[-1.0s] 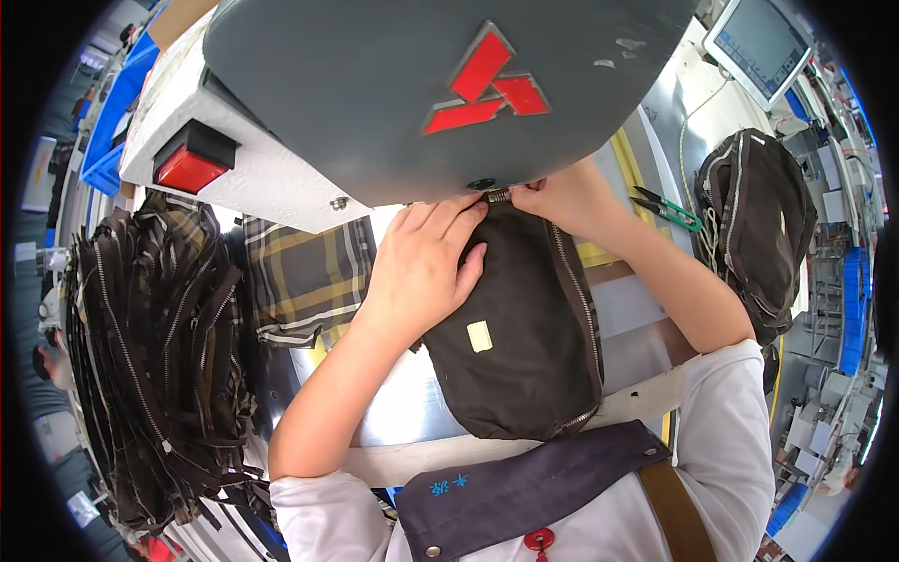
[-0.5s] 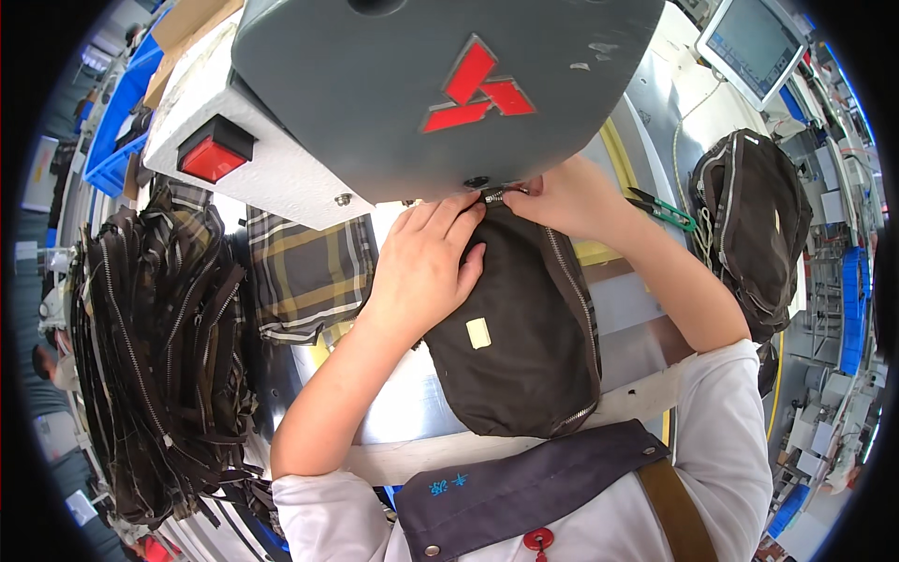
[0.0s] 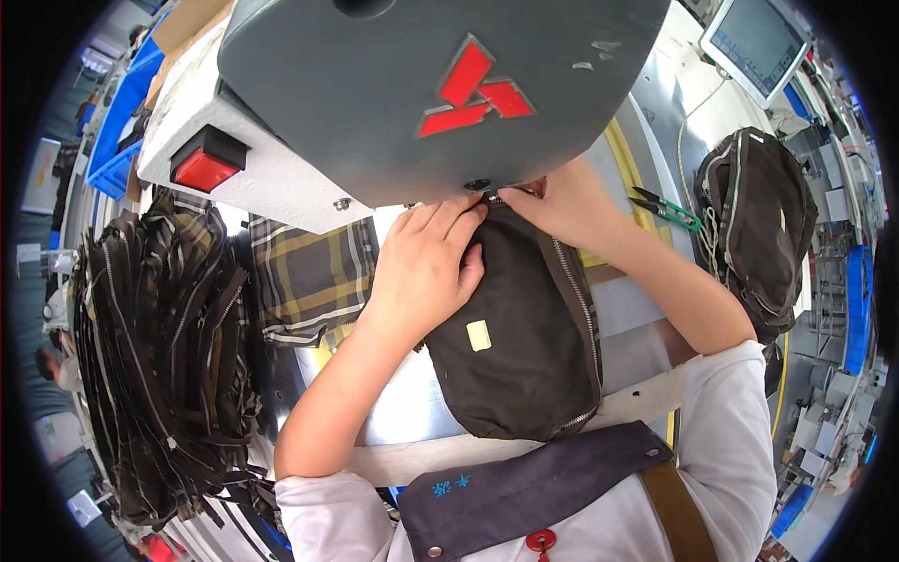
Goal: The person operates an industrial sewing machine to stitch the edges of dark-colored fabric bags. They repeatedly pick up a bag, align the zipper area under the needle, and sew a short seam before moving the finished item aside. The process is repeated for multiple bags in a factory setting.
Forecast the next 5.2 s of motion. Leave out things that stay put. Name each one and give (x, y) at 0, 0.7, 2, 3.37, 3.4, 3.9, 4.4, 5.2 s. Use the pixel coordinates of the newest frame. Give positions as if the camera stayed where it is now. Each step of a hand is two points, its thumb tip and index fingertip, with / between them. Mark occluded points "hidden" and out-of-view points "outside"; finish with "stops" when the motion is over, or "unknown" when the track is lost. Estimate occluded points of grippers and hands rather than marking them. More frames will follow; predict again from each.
left hand: (471, 249)/(481, 213) (469, 249)/(481, 213) (466, 249)/(480, 209) (471, 250)/(475, 209) (471, 251)/(475, 211) (466, 236)/(467, 201) (466, 238)/(464, 199) (479, 245)/(472, 210)
right hand: (516, 194)/(514, 178) (523, 204)/(508, 196) (507, 216)/(489, 198) (529, 223)/(498, 197) (529, 223)/(499, 198) unknown

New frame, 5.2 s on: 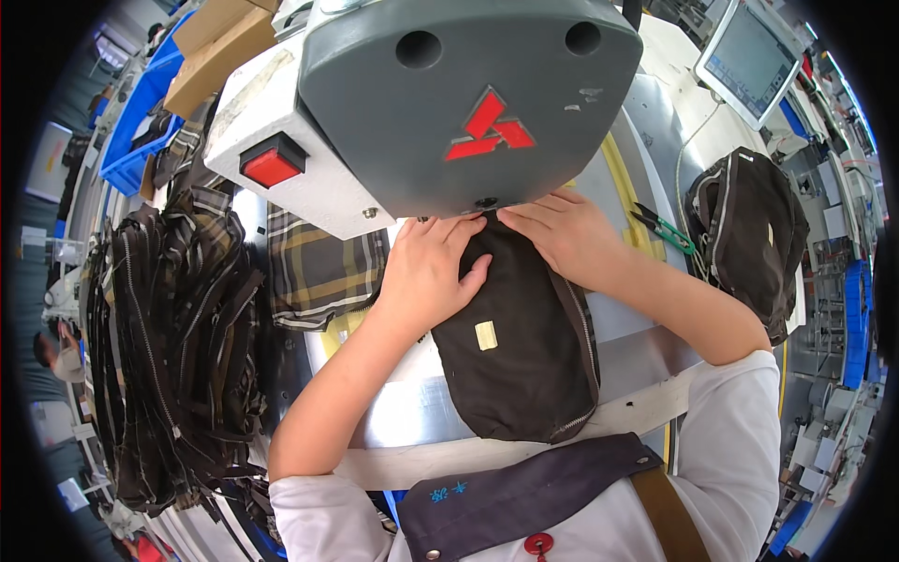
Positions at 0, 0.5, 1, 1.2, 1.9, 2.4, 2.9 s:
dark zippered fabric bag with cream label: (515, 329) (512, 321) (514, 327) (511, 327) (487, 400) stops
green thread snips: (663, 229) (663, 229) (663, 229) (663, 229) (663, 229) (557, 255) (504, 260)
left hand: (483, 260)/(478, 227) (476, 250)/(469, 220) (471, 248)/(471, 214) (473, 242)/(468, 216) (481, 330)/(478, 309) (485, 329)/(481, 308) (493, 331)/(492, 315)
right hand: (536, 238)/(508, 214) (532, 228)/(507, 205) (524, 227)/(503, 206) (515, 227)/(507, 208) (576, 306)/(575, 285) (566, 263)/(566, 243) (513, 268)/(524, 252)

